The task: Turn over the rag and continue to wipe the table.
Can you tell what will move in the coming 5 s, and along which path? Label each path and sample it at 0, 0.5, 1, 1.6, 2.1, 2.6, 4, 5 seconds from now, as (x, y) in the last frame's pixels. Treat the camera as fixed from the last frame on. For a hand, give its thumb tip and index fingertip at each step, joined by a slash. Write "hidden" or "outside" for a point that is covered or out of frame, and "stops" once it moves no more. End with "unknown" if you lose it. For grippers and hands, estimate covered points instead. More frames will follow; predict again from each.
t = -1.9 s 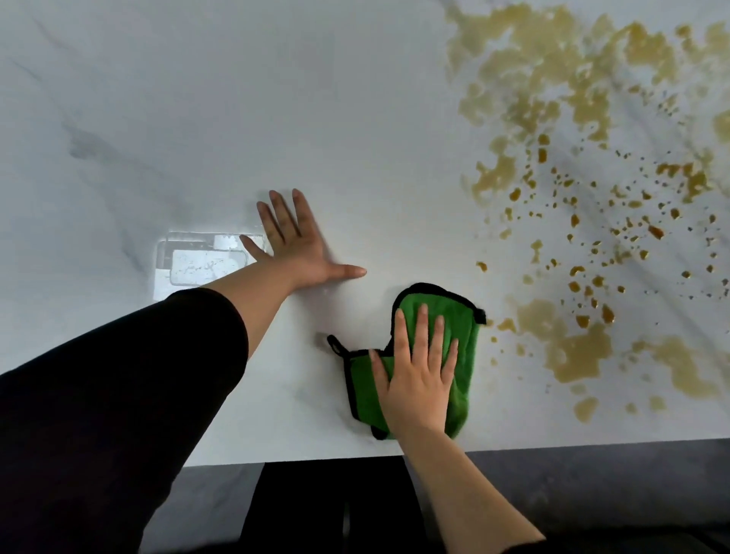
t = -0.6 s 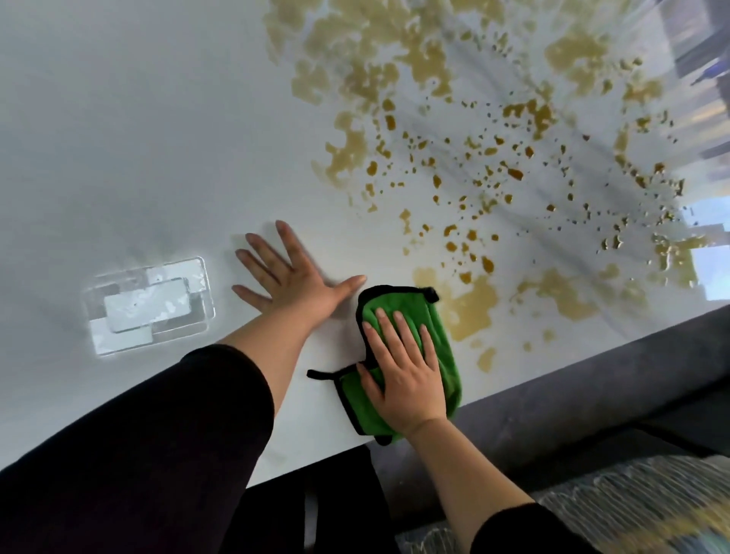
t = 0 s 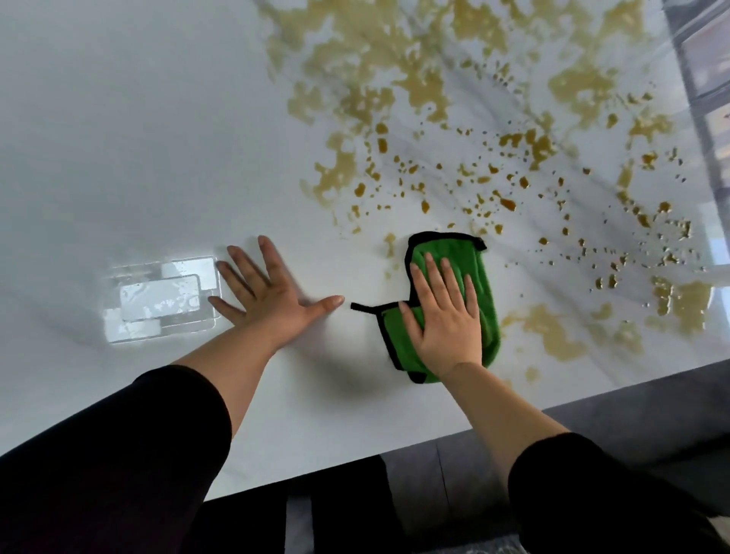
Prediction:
green rag with black trim: (443, 308) (466, 288) (413, 331) (393, 258) (364, 232) (331, 130) (342, 163) (340, 158)
left hand: (351, 298)/(259, 234) (352, 299)/(263, 235) (350, 300)/(261, 236) (346, 295)/(256, 236) (344, 294)/(251, 237) (345, 291)/(257, 232) (300, 269)/(254, 226) (267, 102)/(173, 61)
right hand: (405, 303)/(419, 264) (430, 300)/(421, 260) (372, 335)/(369, 295) (361, 264)/(349, 230) (334, 239)/(320, 208) (298, 135)/(288, 107) (309, 167)/(300, 136) (307, 162)/(298, 131)

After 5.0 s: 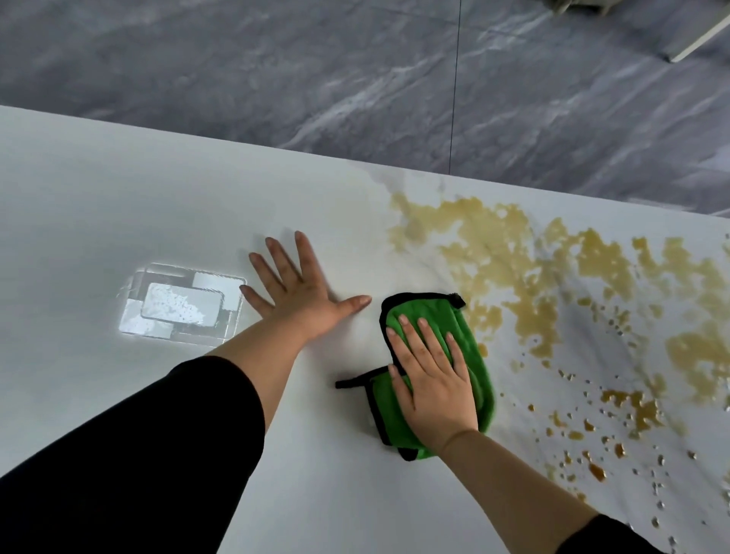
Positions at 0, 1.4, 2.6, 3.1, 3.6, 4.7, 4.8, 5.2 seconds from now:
green rag with black trim: (431, 376) (430, 311) (480, 314) (493, 387) (493, 395) (493, 449) (515, 478) outside
left hand: (375, 299)/(297, 233) (375, 299)/(297, 231) (377, 300)/(301, 233) (376, 302)/(299, 235) (440, 458)/(397, 392) outside/(407, 460) stops
right hand: (395, 366)/(394, 326) (401, 303)/(403, 269) (451, 299)/(459, 265) (460, 373)/(466, 335) (468, 370)/(476, 327) (492, 440)/(497, 424) (536, 484)/(529, 461) outside

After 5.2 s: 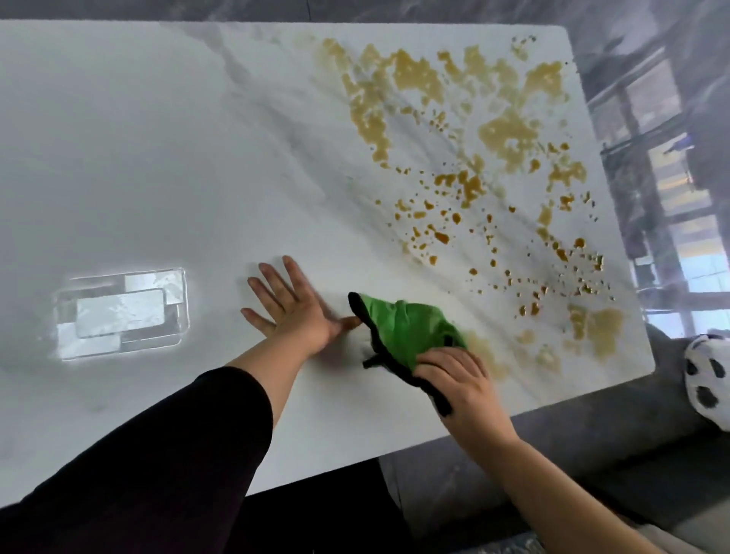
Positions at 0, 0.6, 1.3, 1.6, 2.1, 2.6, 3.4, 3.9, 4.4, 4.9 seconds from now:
green rag with black trim: (411, 340) (414, 373) (488, 317) (486, 379) (505, 360) (482, 293) (451, 300) (424, 261) (409, 173) (406, 197)
left hand: (368, 320)/(277, 257) (364, 318)/(317, 279) (425, 320)/(353, 282) (439, 342)/(357, 280) (440, 342)/(358, 280) (440, 339)/(353, 282) (434, 332)/(349, 286) (427, 337)/(344, 291) (434, 318)/(350, 265) (419, 323)/(351, 282)
right hand: (425, 388)/(414, 373) (375, 380)/(388, 339) (454, 309)/(478, 279) (451, 381)/(469, 345) (468, 361)/(484, 323) (442, 296)/(462, 259) (419, 308)/(427, 269) (390, 273)/(395, 234) (374, 184)/(378, 146) (369, 209)/(373, 172)

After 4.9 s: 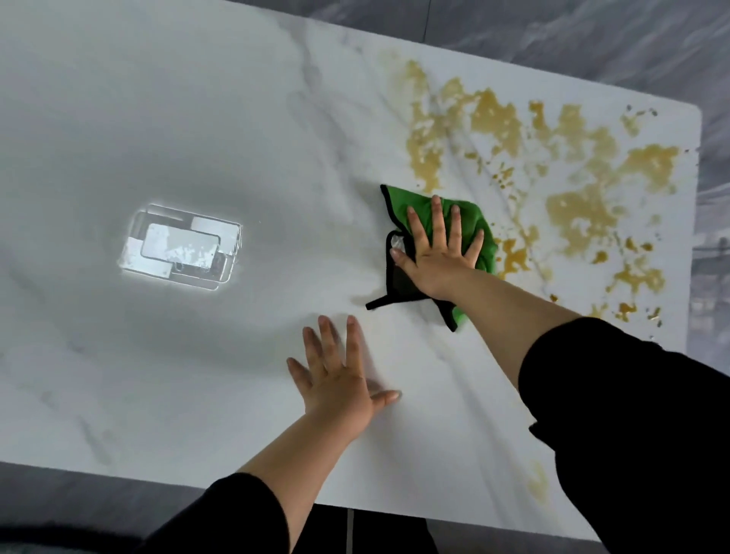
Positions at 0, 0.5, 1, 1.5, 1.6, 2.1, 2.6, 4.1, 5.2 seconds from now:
green rag with black trim: (436, 248) (435, 250) (431, 172) (428, 194) (428, 161) (420, 173) (399, 92) (436, 219) (505, 310)
left hand: (400, 384)/(343, 317) (387, 255)/(351, 158) (377, 265)/(354, 160) (376, 265)/(352, 159) (374, 264)/(351, 159) (374, 263)/(351, 158) (374, 264)/(350, 161) (377, 266)/(353, 159) (411, 312)/(388, 215)
right hand: (391, 248)/(410, 210) (392, 247)/(411, 208) (388, 169)/(406, 135) (386, 190)/(402, 152) (385, 156)/(401, 123) (377, 171)/(392, 134) (358, 88)/(369, 59) (428, 184)/(441, 157) (512, 296)/(517, 280)

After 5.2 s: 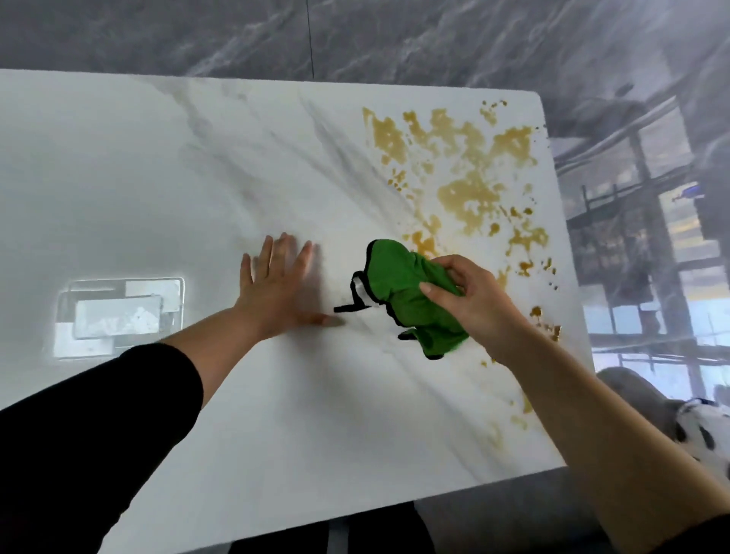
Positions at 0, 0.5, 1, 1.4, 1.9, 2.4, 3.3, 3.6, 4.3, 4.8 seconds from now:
green rag with black trim: (416, 297) (513, 353) (483, 423) (467, 442) (536, 410) (560, 382) (569, 437) (553, 360) (523, 337) (504, 369)
left hand: (345, 321)/(305, 238) (432, 402)/(384, 322) (445, 423)/(394, 338) (444, 424)/(397, 339) (484, 414)/(407, 340) stops
right hand: (419, 283)/(420, 269) (556, 383)/(561, 370) (508, 464)/(499, 441) (439, 453)/(454, 410) (513, 407)/(532, 377) (537, 377)/(552, 347) (544, 436)/(565, 402) (528, 356)/(543, 325) (499, 332)/(512, 301) (479, 371)/(489, 334)

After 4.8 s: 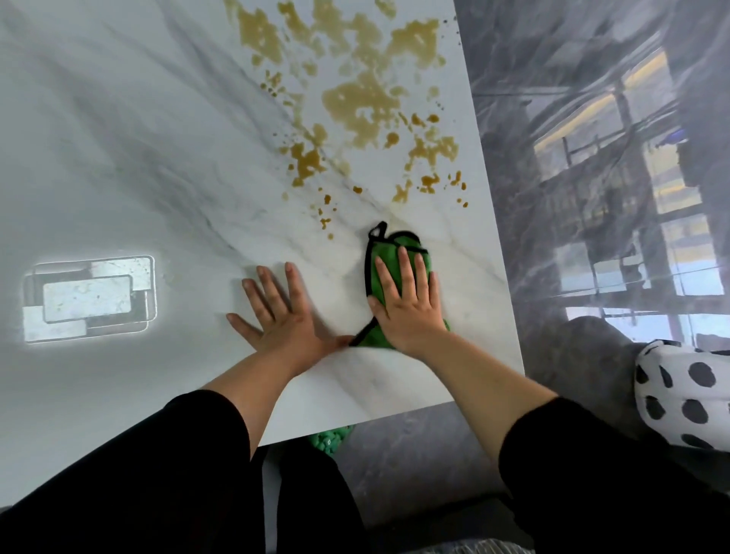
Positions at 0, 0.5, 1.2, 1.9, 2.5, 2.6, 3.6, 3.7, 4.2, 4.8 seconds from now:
green rag with black trim: (398, 291) (393, 318) (370, 288) (401, 311) (416, 316) (441, 286) (373, 282) (337, 249) (375, 268) (396, 280)
left hand: (367, 340)/(283, 263) (364, 342)/(282, 264) (369, 335)/(282, 261) (364, 343)/(282, 263) (364, 346)/(283, 262) (365, 345)/(284, 263) (362, 348)/(281, 263) (362, 346)/(280, 264) (361, 348)/(281, 263) (318, 313)/(281, 250)
right hand: (371, 295)/(381, 255) (371, 329)/(373, 289) (351, 306)/(340, 267) (375, 338)/(368, 290) (408, 306)/(416, 293) (436, 278)/(444, 260) (350, 306)/(340, 271) (315, 270)/(302, 235) (353, 293)/(346, 256) (369, 306)/(367, 267)

